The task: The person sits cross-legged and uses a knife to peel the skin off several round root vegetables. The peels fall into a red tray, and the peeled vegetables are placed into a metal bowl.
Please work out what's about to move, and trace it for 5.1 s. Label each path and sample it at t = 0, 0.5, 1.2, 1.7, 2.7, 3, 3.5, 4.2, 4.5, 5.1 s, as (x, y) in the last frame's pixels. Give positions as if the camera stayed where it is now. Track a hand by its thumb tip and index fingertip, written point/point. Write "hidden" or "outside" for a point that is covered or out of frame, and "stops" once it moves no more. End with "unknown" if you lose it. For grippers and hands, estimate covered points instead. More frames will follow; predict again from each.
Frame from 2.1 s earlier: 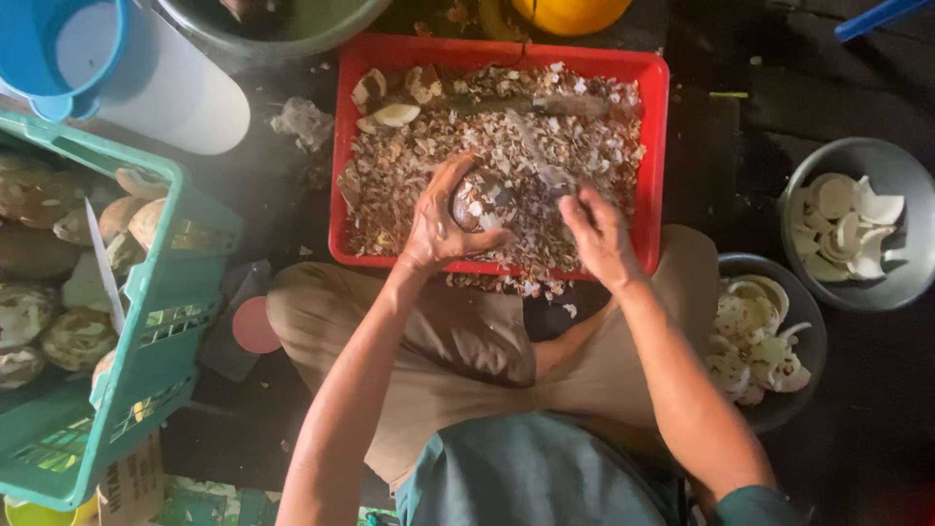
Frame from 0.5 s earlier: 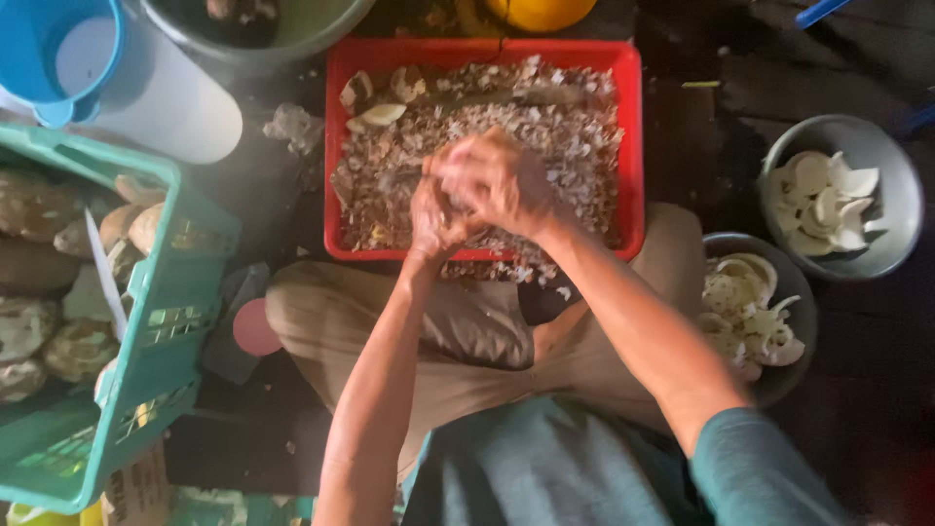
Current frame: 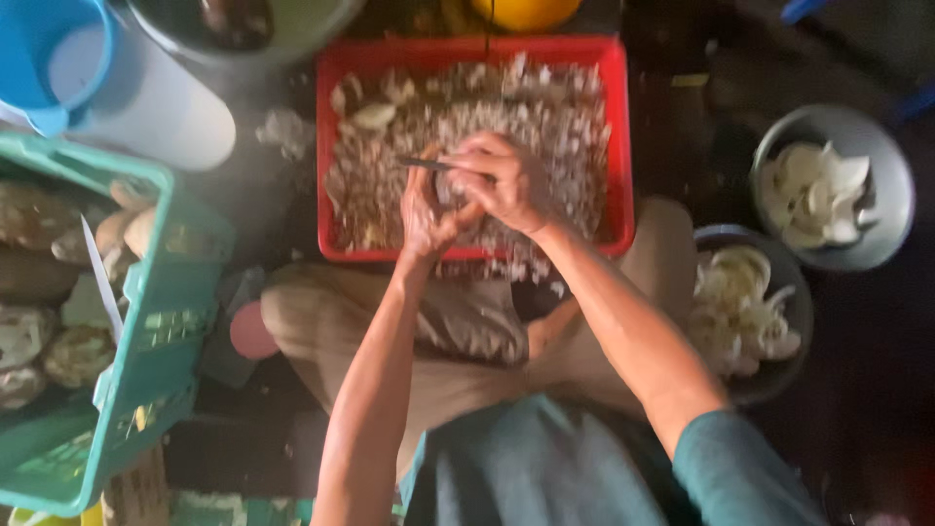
white coconut piece with brown skin patches: (453, 187) (457, 211) (466, 174) (465, 192) (455, 185) (463, 184) (455, 193) (457, 196) (457, 196) (451, 188)
dark metal peeler: (438, 165) (437, 181) (450, 141) (487, 157) hidden hidden (460, 164) (474, 175) (472, 177) (438, 160)
left hand: (484, 205)/(446, 163) (484, 206)/(459, 156) (488, 194)/(457, 157) (485, 216)/(451, 148) (488, 196)/(455, 158) (489, 196)/(449, 146) (492, 202)/(460, 158) (480, 215)/(435, 141) (488, 214)/(441, 151) (486, 200)/(454, 153)
right hand: (457, 181)/(455, 175) (467, 179)/(465, 173) (469, 172)/(467, 164) (498, 167)/(489, 164) (470, 174)/(467, 168) (489, 169)/(483, 167) (480, 168)/(475, 164) (488, 188)/(482, 183) (485, 193)/(478, 185) (459, 180)/(454, 166)

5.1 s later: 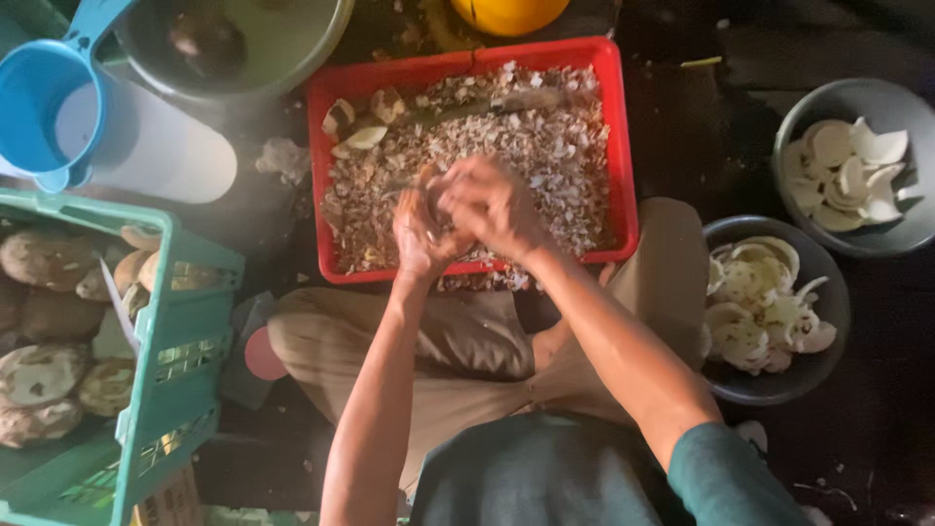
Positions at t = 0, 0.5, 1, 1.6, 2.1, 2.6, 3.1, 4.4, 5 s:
white coconut piece with brown skin patches: (438, 209) (445, 207) (441, 222) (434, 224) (432, 218) (431, 233) (428, 236) (444, 218) (434, 230)
dark metal peeler: (419, 186) (447, 170) (466, 204) (413, 206) (439, 186) (395, 225) (395, 235) (436, 179) (429, 205)
left hand: (473, 217)/(438, 175) (472, 220)/(435, 181) (457, 253)/(426, 176) (471, 223)/(432, 165) (470, 231)/(414, 174) (461, 223)/(434, 187) (463, 222)/(445, 196) (471, 234)/(453, 203) (471, 234)/(432, 190)
right hand: (442, 203)/(436, 189) (457, 190)/(452, 186) (477, 201)/(471, 205) (439, 208)/(439, 200) (462, 199)/(455, 189) (417, 211)/(414, 205) (420, 215)/(418, 212) (441, 197)/(443, 198) (454, 205)/(449, 198)

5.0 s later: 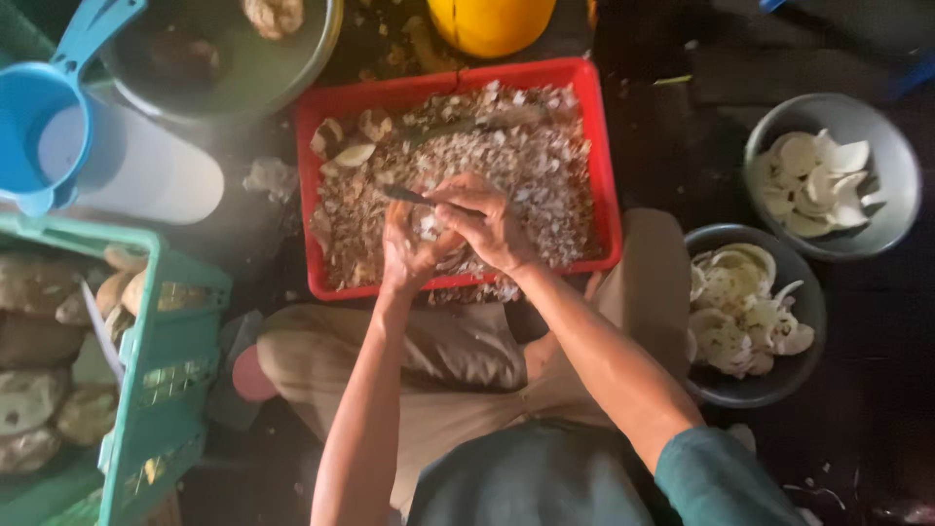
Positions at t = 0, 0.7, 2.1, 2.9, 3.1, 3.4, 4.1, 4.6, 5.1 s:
white coconut piece with brown skin patches: (430, 225) (441, 218) (431, 218) (437, 217) (439, 209) (436, 206) (430, 219) (446, 201) (443, 204)
dark metal peeler: (425, 200) (463, 188) (447, 182) (466, 212) (460, 217) (475, 207) (406, 202) (459, 164) (449, 177)
left hand: (467, 229)/(428, 185) (466, 242)/(411, 171) (465, 222)/(396, 191) (442, 234)/(398, 179) (433, 214)/(408, 176) (466, 231)/(417, 180) (465, 217)/(426, 159) (476, 236)/(425, 163) (473, 229)/(431, 162)
right hand: (450, 200)/(445, 193) (478, 200)/(472, 195) (457, 194)/(454, 186) (475, 229)/(473, 221) (477, 240)/(472, 235) (498, 232)/(492, 227) (438, 195)/(440, 197) (470, 181)/(467, 178) (461, 197)/(455, 190)

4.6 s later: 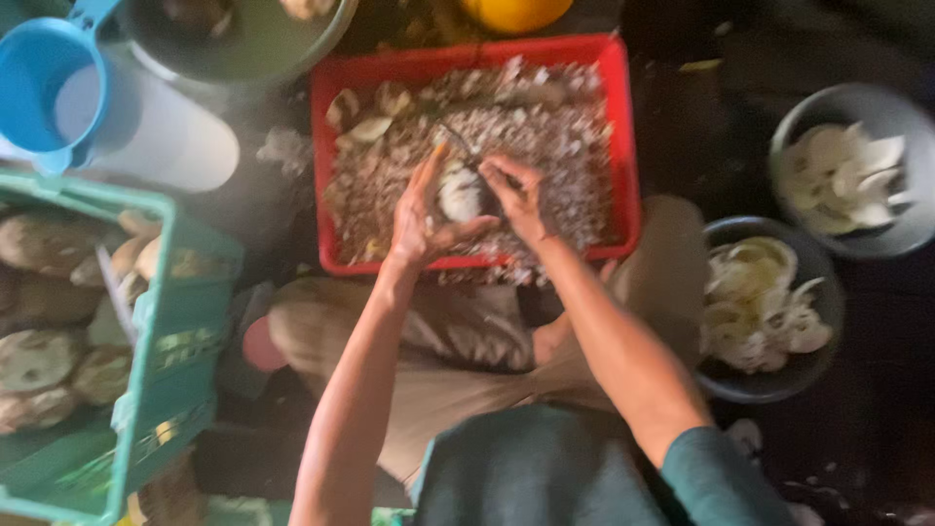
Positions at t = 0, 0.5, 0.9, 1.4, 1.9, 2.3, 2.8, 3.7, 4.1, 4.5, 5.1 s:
dark metal peeler: (473, 155) (463, 168) (455, 179) (465, 164) (448, 180) (464, 162) (451, 188) (474, 178) (482, 178) (469, 167) (455, 182)
left hand: (489, 227)/(440, 152) (487, 220)/(446, 152) (482, 217)/(450, 158) (491, 228)/(453, 162) (486, 225)/(449, 167) (480, 223)/(453, 168) (485, 226)/(455, 177) (489, 241)/(448, 161) (492, 224)/(451, 167) (485, 222)/(453, 169) (494, 220)/(459, 177)
right hand: (485, 172)/(481, 169) (475, 188)/(469, 181) (470, 196)/(464, 187) (478, 179)/(471, 170) (464, 193)/(458, 189) (475, 178)/(469, 167) (475, 196)/(471, 193) (489, 189)/(483, 177) (482, 194)/(478, 180) (475, 182)/(467, 180) (468, 178)/(466, 175)

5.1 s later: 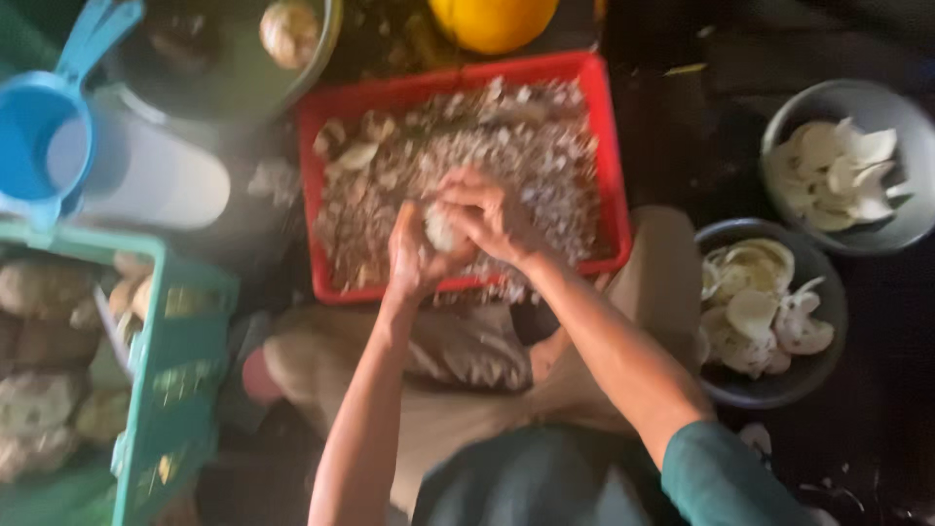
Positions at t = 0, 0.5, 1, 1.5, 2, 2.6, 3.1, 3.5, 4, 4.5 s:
white coconut piece with brown skin patches: (443, 225) (331, 136) (251, 88) (263, 68) (412, 32) (666, 93) (723, 301) (727, 292) (727, 292) hidden
dark metal peeler: (434, 197) (480, 184) (480, 184) (480, 184) (480, 184) (480, 184) (480, 184) (480, 184) (469, 182) (466, 180)
left hand: (474, 233)/(437, 192) (308, 144)/(326, 128) (259, 92)/(249, 94) (272, 78)/(265, 67) (390, 57)/(399, 42) (448, 128)/(432, 101) (387, 185)/(369, 167) (451, 259)/(412, 172) (463, 255)/(410, 175) (457, 248)/(412, 194)
right hand: (445, 193)/(444, 190) (522, 184)/(512, 172) (528, 169)/(518, 163) (512, 172)/(507, 165) (492, 124)/(480, 112) (684, 137)/(688, 135) (727, 292)/(737, 281) (575, 189)/(567, 176) (492, 206)/(485, 180) (492, 113)/(485, 89)

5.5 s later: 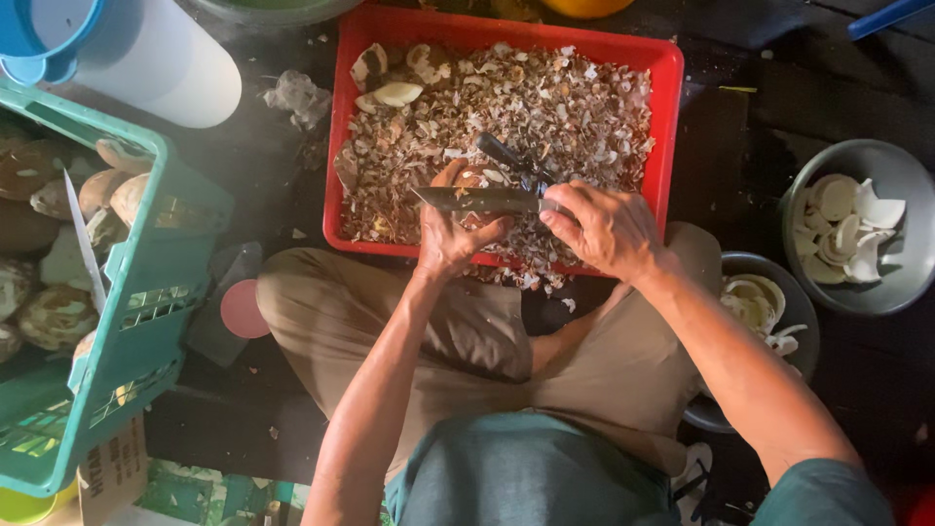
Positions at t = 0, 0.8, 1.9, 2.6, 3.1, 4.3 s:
large knife with wooden handle: (514, 200) (520, 215) (582, 140) (509, 215) (583, 151) (513, 208)
left hand: (503, 225)/(458, 163) (507, 237)/(480, 174) (498, 237)/(464, 166) (505, 237)/(472, 169) (511, 230)/(459, 159) (508, 233)/(462, 167)
right hand: (540, 217)/(550, 199) (544, 236)/(549, 218) (605, 179)/(610, 181) (522, 233)/(539, 221) (589, 160)/(601, 159) (537, 227)/(548, 221)

